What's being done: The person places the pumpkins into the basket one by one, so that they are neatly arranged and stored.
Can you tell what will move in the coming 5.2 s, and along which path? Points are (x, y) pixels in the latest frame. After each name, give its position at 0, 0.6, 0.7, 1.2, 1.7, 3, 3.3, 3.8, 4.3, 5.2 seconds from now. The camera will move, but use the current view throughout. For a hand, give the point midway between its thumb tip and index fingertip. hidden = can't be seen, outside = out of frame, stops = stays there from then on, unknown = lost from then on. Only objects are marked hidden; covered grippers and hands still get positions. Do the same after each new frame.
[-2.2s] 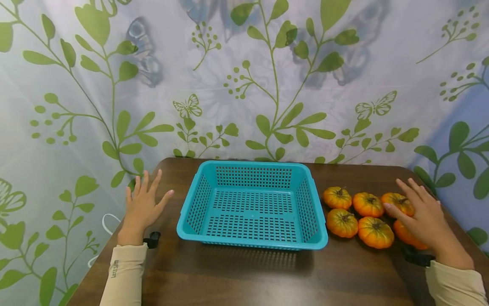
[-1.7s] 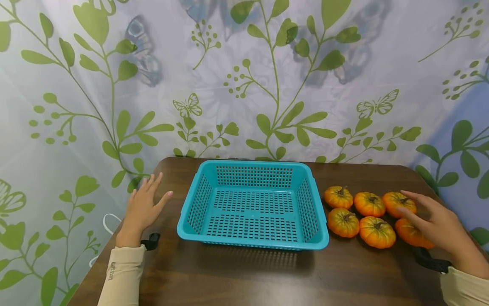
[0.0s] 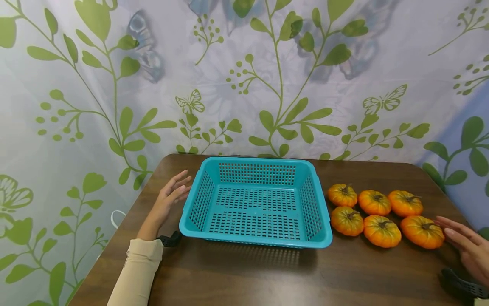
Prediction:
small orange pumpkin: (423, 232) (423, 232) (423, 232) (422, 231) (422, 230) (404, 207) (396, 205) (382, 199) (367, 195) (342, 188)
left hand: (188, 180) (204, 187) stops
right hand: (447, 224) (435, 227) (434, 226) (435, 226) (434, 222) (414, 202) (406, 201) (392, 196) (378, 194) (353, 187)

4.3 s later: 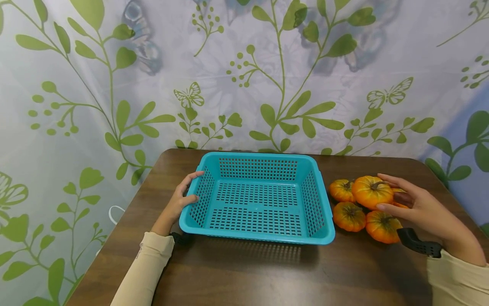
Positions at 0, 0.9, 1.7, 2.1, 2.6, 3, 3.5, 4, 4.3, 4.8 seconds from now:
small orange pumpkin: (372, 192) (346, 184) (324, 181) (315, 182) (303, 186) (292, 187) (280, 187) (270, 184) (265, 184) (256, 182)
right hand: (382, 190) (356, 183) (333, 179) (322, 180) (310, 184) (297, 185) (285, 184) (275, 182) (269, 182) (260, 180)

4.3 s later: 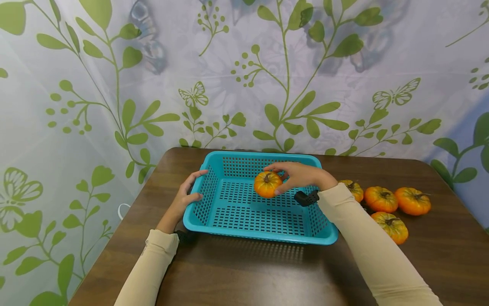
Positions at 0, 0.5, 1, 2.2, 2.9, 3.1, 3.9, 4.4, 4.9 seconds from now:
small orange pumpkin: (268, 184) (259, 182) (248, 183) (233, 185) (229, 183) stops
right hand: (273, 182) (263, 179) (253, 180) (239, 183) (237, 181) (236, 181) (241, 177) (243, 170) (244, 160)

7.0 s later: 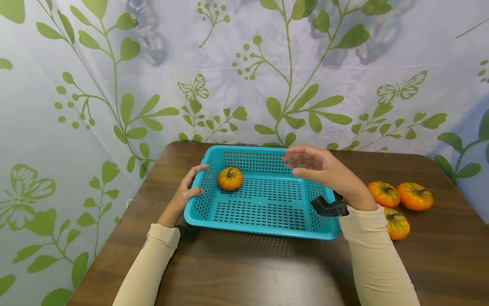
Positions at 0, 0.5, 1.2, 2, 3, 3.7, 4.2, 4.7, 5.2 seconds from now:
right hand: (292, 163) (311, 170) (336, 179) (364, 187) (397, 199) (405, 211) (403, 218) (398, 222) (399, 222)

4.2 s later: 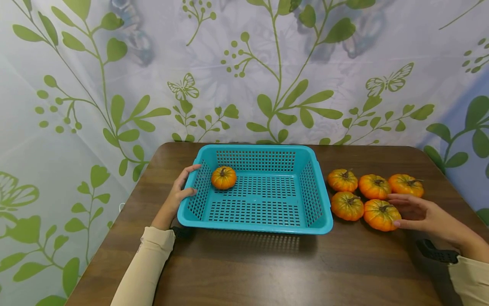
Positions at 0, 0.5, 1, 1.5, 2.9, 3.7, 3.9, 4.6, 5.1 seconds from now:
small orange pumpkin: (382, 215) (382, 214) (383, 215) (387, 208) (366, 189) (344, 181) (339, 180) (320, 177) (306, 175)
right hand: (395, 210) (390, 214) (391, 214) (395, 209) (373, 189) (353, 181) (347, 180) (327, 176) (313, 173)

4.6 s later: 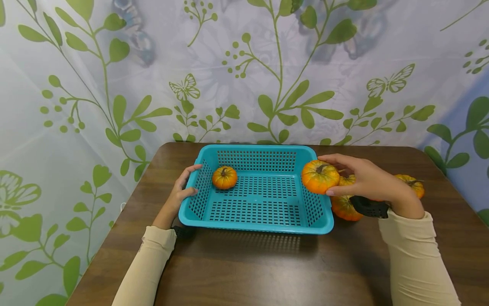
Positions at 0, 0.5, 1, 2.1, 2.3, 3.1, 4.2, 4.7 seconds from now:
small orange pumpkin: (320, 177) (307, 175) (291, 174) (267, 170) (264, 170) (255, 170) (252, 178) (250, 178)
right hand: (328, 176) (314, 173) (297, 171) (272, 168) (269, 169) (259, 169) (257, 176) (255, 175)

